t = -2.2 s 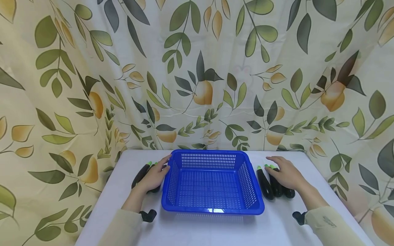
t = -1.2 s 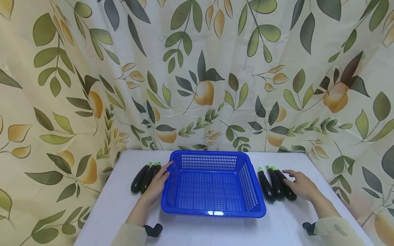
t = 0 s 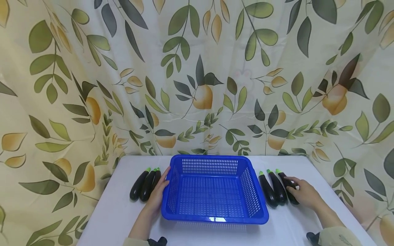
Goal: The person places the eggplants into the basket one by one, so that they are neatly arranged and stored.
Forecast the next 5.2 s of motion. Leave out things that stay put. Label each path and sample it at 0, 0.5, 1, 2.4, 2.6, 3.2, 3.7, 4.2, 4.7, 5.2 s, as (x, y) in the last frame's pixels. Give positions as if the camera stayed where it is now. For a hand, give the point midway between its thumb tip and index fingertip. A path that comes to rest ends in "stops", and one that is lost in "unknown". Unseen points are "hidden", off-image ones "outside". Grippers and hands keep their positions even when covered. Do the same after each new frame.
dark purple eggplant with green stem: (288, 188) (290, 183) (282, 178) (259, 172) (257, 172) (251, 175) (247, 177) (244, 178) (241, 181) (239, 184)
right hand: (293, 182) (294, 177) (285, 173) (263, 168) (260, 168) (253, 170) (248, 172) (246, 175) (242, 178) (240, 181)

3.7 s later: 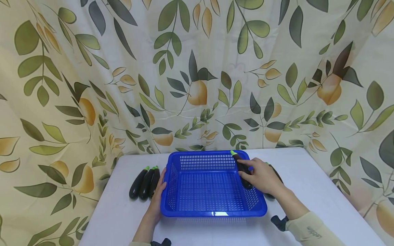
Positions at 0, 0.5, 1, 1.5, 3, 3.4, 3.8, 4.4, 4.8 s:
dark purple eggplant with green stem: (243, 171) (240, 173) (238, 176) (236, 179) (236, 186) stops
right hand: (245, 167) (243, 169) (240, 173) (238, 176) (238, 183) stops

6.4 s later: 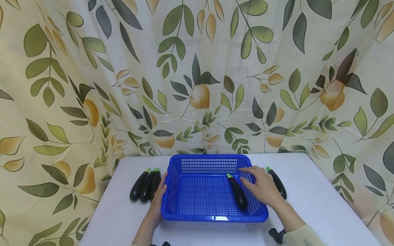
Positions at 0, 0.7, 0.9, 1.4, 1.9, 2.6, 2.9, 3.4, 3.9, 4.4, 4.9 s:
right hand: (247, 173) (257, 169) (260, 169) (267, 170) (271, 172) (279, 176) (281, 177) (282, 179) stops

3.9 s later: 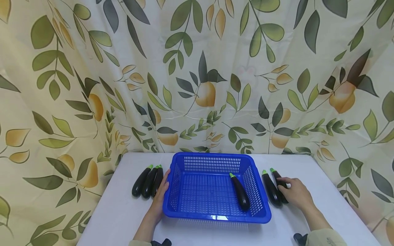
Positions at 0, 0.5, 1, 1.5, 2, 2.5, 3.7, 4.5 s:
dark purple eggplant with green stem: (281, 186) (281, 186) (282, 185) (281, 183) (280, 180) (279, 176) (264, 170) (254, 172)
right hand: (286, 182) (287, 182) (289, 182) (288, 179) (287, 177) (284, 173) (267, 169) (258, 171)

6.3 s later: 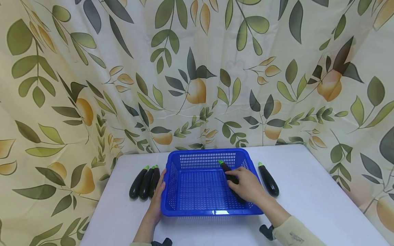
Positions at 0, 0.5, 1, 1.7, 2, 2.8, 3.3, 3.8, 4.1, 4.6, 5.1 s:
dark purple eggplant with green stem: (231, 177) (226, 180) (226, 183) (225, 185) stops
right hand: (234, 177) (230, 180) (229, 184) (229, 187) (229, 188) (229, 188) (229, 186) (229, 181) (230, 177) (237, 169) (246, 164)

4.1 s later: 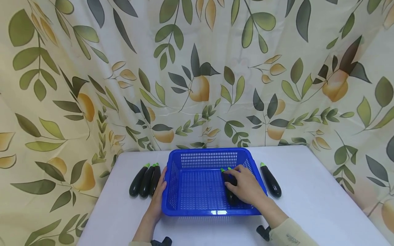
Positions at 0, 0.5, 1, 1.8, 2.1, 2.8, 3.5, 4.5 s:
right hand: (232, 177) (239, 169) (249, 164) (262, 163) (265, 162) (271, 167) (273, 172) (271, 176)

